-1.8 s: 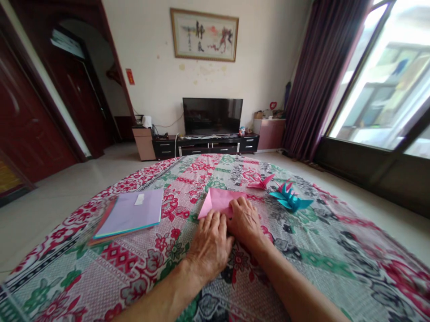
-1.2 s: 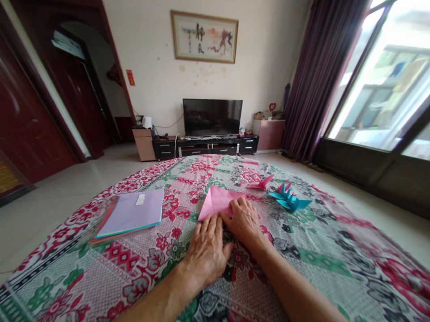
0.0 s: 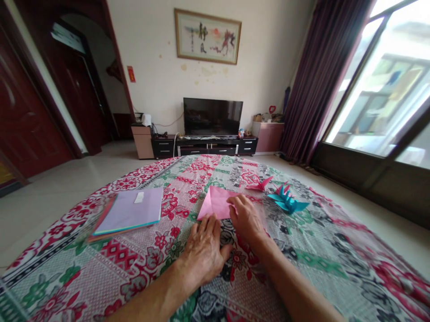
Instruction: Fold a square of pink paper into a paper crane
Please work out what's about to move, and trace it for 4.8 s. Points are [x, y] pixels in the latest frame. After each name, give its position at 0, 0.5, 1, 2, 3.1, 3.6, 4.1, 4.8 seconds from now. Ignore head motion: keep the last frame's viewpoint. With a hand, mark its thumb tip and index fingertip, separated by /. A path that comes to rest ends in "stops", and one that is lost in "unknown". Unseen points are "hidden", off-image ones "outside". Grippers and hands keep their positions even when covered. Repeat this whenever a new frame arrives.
left hand: [230, 245]/[221, 221] [223, 254]/[217, 222] [197, 229]/[193, 228] [211, 208]/[216, 205] [208, 209]/[209, 217] [202, 210]/[209, 214] [202, 213]/[206, 215] [199, 215]/[207, 216]
right hand: [233, 206]/[228, 203] [224, 213]/[221, 214] [224, 213]/[220, 214] [232, 212]/[229, 198] [216, 224]/[221, 207] [212, 226]/[218, 209] [212, 225]/[217, 209] [212, 224]/[212, 213]

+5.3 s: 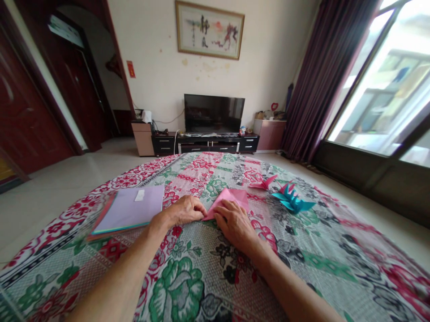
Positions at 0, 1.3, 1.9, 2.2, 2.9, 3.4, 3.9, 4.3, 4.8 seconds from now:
pink square of paper: [228, 199] [215, 209] [219, 207] [221, 206] [218, 209] [225, 203] [225, 195] [220, 200] [219, 204]
left hand: [201, 216]/[207, 219] [205, 218]/[204, 221] [206, 218]/[204, 220] [207, 219]/[205, 221] [206, 218]/[204, 222] [205, 218]/[204, 221] [210, 198]/[211, 194] [210, 206]/[213, 207] [202, 205]/[210, 203]
right hand: [216, 213]/[214, 216] [217, 202]/[220, 198] [222, 192]/[226, 193] [226, 188]/[229, 191] [219, 196]/[224, 193] [236, 187]/[233, 185] [237, 188]/[233, 182] [233, 196]/[225, 181] [225, 194]/[219, 195]

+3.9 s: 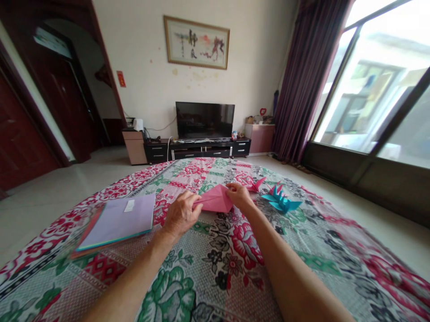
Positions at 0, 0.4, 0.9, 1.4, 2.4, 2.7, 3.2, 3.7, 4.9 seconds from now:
pink square of paper: [216, 199] [212, 205] [211, 209] [214, 211] [206, 193] [205, 193] [205, 191] [203, 192] [199, 208]
left hand: [201, 204]/[202, 199] [202, 211]/[205, 212] [194, 211]/[202, 209] [190, 210]/[197, 214] [185, 198]/[192, 199] [182, 199]/[189, 197] [181, 199]/[185, 189] [185, 195]/[186, 188] [181, 202]/[187, 193]
right hand: [228, 192]/[225, 187] [224, 200]/[216, 186] [217, 199]/[211, 200] [229, 194]/[224, 193] [223, 192]/[223, 186] [222, 193]/[222, 188] [223, 192]/[224, 190] [218, 194]/[219, 190] [219, 207]/[211, 206]

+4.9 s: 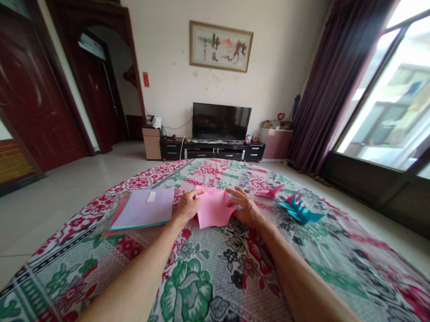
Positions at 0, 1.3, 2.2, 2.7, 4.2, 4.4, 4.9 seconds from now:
pink square of paper: [214, 207] [221, 197] [222, 204] [221, 207] [223, 212] [221, 210] [221, 202]
left hand: [197, 199]/[203, 191] [208, 195]/[207, 182] [206, 202]/[206, 187] [207, 207]/[211, 204] [206, 204]/[211, 186] [208, 202]/[207, 183] [210, 195]/[208, 202]
right hand: [235, 209]/[227, 207] [237, 202]/[234, 197] [239, 206]/[235, 197] [234, 204]/[235, 191] [229, 209]/[225, 204] [229, 206]/[231, 211] [230, 200]/[229, 196]

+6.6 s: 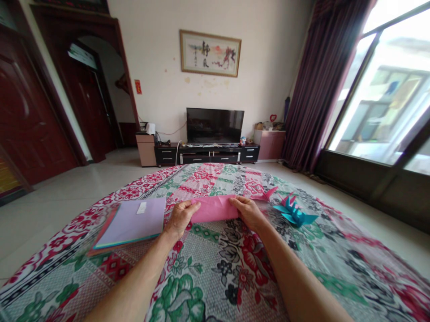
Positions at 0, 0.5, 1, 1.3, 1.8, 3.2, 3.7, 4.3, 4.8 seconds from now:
pink square of paper: [214, 208] [214, 210] [211, 217] [211, 218] [210, 217] [210, 217] [211, 215] [214, 215] [217, 217]
left hand: [201, 204]/[203, 205] [201, 205]/[199, 212] [197, 212]/[198, 198] [197, 210]/[201, 201] [205, 215]/[204, 216] [191, 224]/[202, 215] [199, 213]/[201, 206] [205, 213]/[209, 194] [199, 209]/[209, 211]
right hand: [231, 199]/[228, 203] [228, 201]/[229, 208] [225, 210]/[224, 212] [225, 209]/[221, 199] [219, 216]/[217, 213] [233, 221]/[226, 206] [222, 217]/[226, 206] [225, 205]/[222, 205] [233, 193]/[226, 191]

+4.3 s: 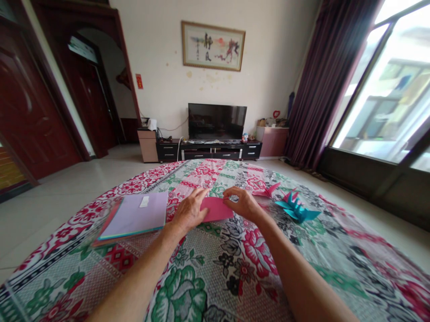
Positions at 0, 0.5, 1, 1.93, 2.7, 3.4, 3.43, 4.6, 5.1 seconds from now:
pink square of paper: [216, 209] [219, 211] [220, 205] [216, 196] [212, 195] [211, 197] [211, 197] [212, 199] [211, 202]
left hand: [207, 208]/[211, 189] [201, 203]/[211, 206] [199, 204]/[207, 205] [201, 200]/[198, 208] [199, 193]/[199, 191] [199, 194]/[199, 196] [198, 194]/[199, 196] [196, 193]/[194, 200] [195, 194]/[192, 205]
right hand: [227, 200]/[224, 200] [236, 188]/[228, 186] [231, 200]/[232, 183] [242, 187]/[225, 195] [225, 197]/[226, 198] [229, 193]/[227, 199] [229, 193]/[226, 199] [229, 193]/[228, 201] [228, 196]/[229, 204]

